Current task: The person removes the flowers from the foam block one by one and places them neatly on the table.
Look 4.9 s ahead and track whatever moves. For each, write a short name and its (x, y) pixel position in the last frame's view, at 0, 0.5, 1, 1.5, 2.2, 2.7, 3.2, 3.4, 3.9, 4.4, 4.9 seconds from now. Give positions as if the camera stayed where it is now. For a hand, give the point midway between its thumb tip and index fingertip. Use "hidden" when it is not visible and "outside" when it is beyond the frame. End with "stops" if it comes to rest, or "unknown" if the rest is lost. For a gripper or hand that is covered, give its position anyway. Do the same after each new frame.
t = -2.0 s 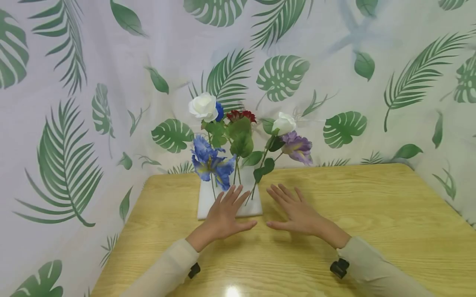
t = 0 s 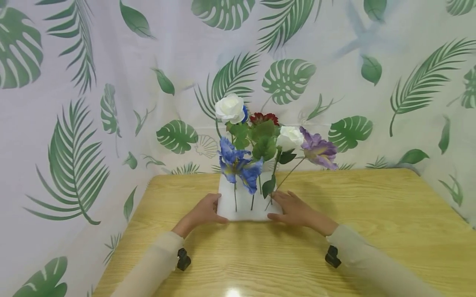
white foam block with flowers: (249, 197) (270, 198) (285, 196) (297, 195) stops
blue iris flower: (238, 170) (265, 170) (287, 168) (303, 167) (304, 167) (303, 167) (303, 167) (305, 167) (308, 166) (298, 157) (297, 150)
red flower with green leaves: (263, 144) (287, 144) (304, 142) (318, 139) stops
left hand: (236, 206) (251, 203) (266, 200) (277, 199) (278, 200) (288, 189) (292, 190) (292, 192) (293, 192) (293, 188) (292, 185)
right hand: (274, 200) (295, 203) (309, 201) (320, 200) stops

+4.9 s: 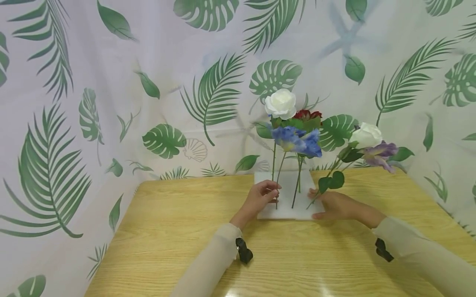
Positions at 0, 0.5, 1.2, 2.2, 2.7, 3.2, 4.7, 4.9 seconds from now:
blue iris flower: (287, 151) (277, 137) (247, 123) (166, 140) (150, 157) (143, 171) (148, 196) (148, 196)
left hand: (283, 186) (274, 176) (248, 167) (188, 173) (168, 189) (157, 201) (156, 217) (156, 217)

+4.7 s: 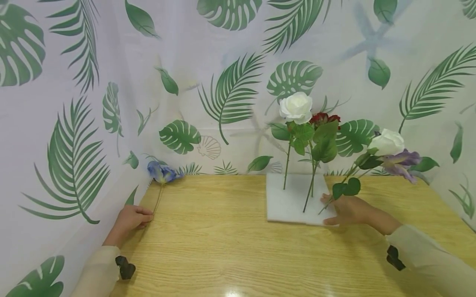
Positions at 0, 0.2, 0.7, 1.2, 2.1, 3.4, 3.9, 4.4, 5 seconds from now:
red flower with green leaves: (322, 148) (322, 148) (322, 148) (322, 148) (322, 148) (322, 148) (324, 148) (330, 153) (327, 152)
left hand: (167, 210) (167, 210) (168, 210) (170, 199) (255, 175) (312, 183) (314, 185) (315, 190) (314, 190)

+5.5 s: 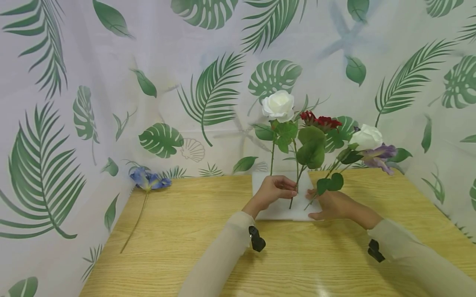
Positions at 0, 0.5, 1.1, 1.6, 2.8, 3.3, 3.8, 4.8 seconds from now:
red flower with green leaves: (312, 150) (311, 149) (307, 148) (308, 148) (314, 152) (305, 142) (306, 144) (288, 142)
left hand: (299, 187) (299, 187) (297, 185) (297, 185) (299, 186) (297, 178) (291, 180) (270, 177)

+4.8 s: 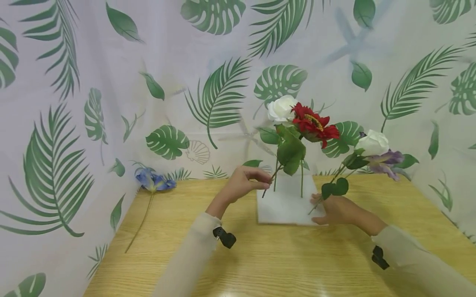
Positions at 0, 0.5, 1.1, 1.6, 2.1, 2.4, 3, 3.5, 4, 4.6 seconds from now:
red flower with green leaves: (293, 146) (250, 138) (214, 140) (192, 150) (174, 163) (172, 172) (171, 181) (168, 190) (166, 194) (169, 197)
left hand: (275, 180) (246, 174) (213, 179) (192, 189) (177, 198) (173, 203) (168, 211) (166, 216) stops

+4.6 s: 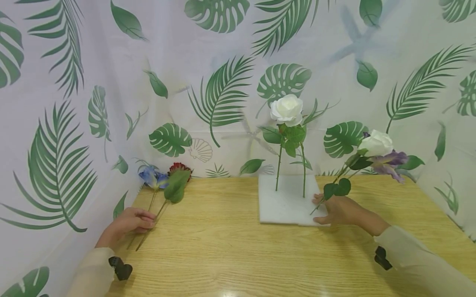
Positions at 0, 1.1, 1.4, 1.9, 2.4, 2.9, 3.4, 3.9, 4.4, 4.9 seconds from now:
left hand: (169, 216) (165, 217) (167, 217) (168, 215) (168, 210) (177, 198) (207, 185) (254, 179) (296, 189) (324, 185)

